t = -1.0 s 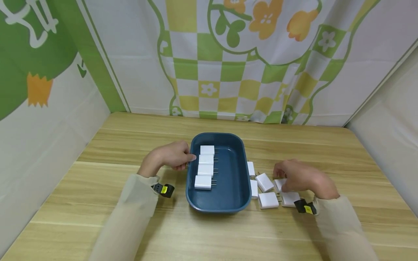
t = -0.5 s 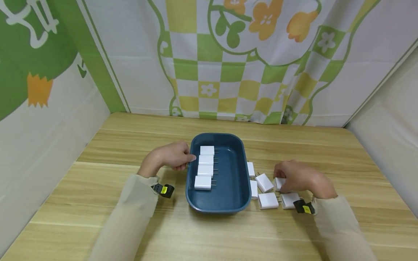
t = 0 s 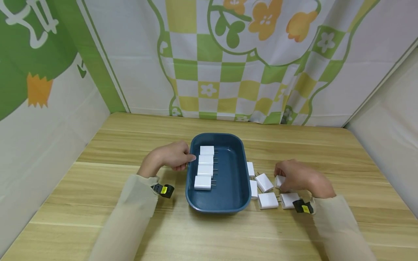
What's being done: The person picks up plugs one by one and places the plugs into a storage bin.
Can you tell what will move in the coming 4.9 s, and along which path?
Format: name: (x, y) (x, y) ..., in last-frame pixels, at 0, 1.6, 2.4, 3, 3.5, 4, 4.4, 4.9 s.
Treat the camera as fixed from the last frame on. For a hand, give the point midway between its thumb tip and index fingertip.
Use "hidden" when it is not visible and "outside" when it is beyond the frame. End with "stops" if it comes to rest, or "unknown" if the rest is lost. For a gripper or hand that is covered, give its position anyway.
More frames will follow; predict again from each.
white plug: (280, 181) (280, 177) (276, 173) (270, 167) (258, 163) (243, 162) (230, 166) (215, 172)
right hand: (271, 183) (270, 179) (265, 174) (259, 168) (247, 163) (233, 163) (220, 166) (206, 172)

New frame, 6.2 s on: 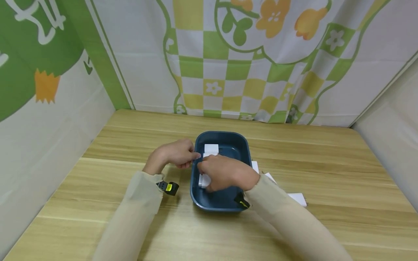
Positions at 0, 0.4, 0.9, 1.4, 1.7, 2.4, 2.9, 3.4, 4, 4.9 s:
white plug: (206, 181) (204, 186) (204, 189) (204, 190) stops
right hand: (199, 181) (197, 188) (197, 192) (199, 192) (199, 193) (200, 195) (200, 197) (200, 198) (199, 198) (201, 194)

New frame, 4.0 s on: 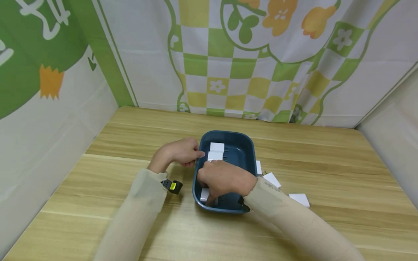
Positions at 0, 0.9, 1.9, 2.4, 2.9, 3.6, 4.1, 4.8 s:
right hand: (202, 197) (203, 192) (205, 181) (214, 177) (224, 177) (241, 172) (254, 163) (259, 169)

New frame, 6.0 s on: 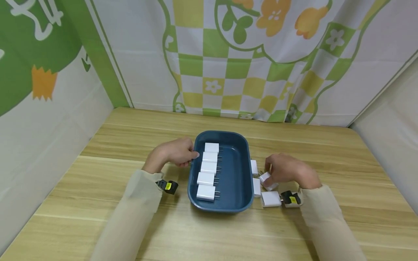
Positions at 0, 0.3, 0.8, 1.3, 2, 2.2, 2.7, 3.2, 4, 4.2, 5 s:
white plug: (268, 181) (268, 180) (269, 178) (270, 176) (272, 168) (272, 167) (271, 165) (272, 160) (260, 151) (254, 150) (237, 147)
right hand: (258, 179) (260, 179) (261, 178) (262, 177) (261, 169) (261, 168) (261, 166) (262, 161) (250, 152) (245, 151) (228, 146)

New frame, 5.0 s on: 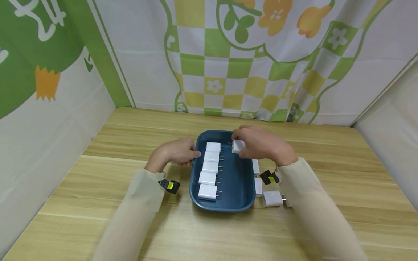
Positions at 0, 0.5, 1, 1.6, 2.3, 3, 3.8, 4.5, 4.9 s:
white plug: (238, 146) (228, 147) (227, 147) (226, 149) (226, 151) hidden hidden (227, 150) (229, 149)
right hand: (230, 146) (221, 147) (221, 146) (223, 147) (222, 147) (222, 144) (221, 146) (223, 145) (220, 144)

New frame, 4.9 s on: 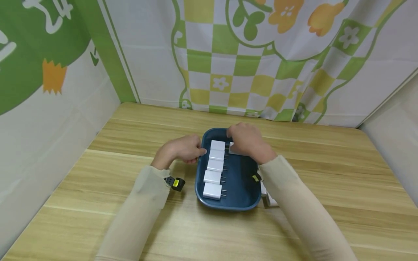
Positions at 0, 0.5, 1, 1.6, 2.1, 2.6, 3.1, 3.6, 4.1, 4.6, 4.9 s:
right hand: (225, 142) (226, 143) (235, 148) (246, 151) (253, 149) (255, 154) (251, 160) (252, 164) (258, 166) (257, 165) (259, 162)

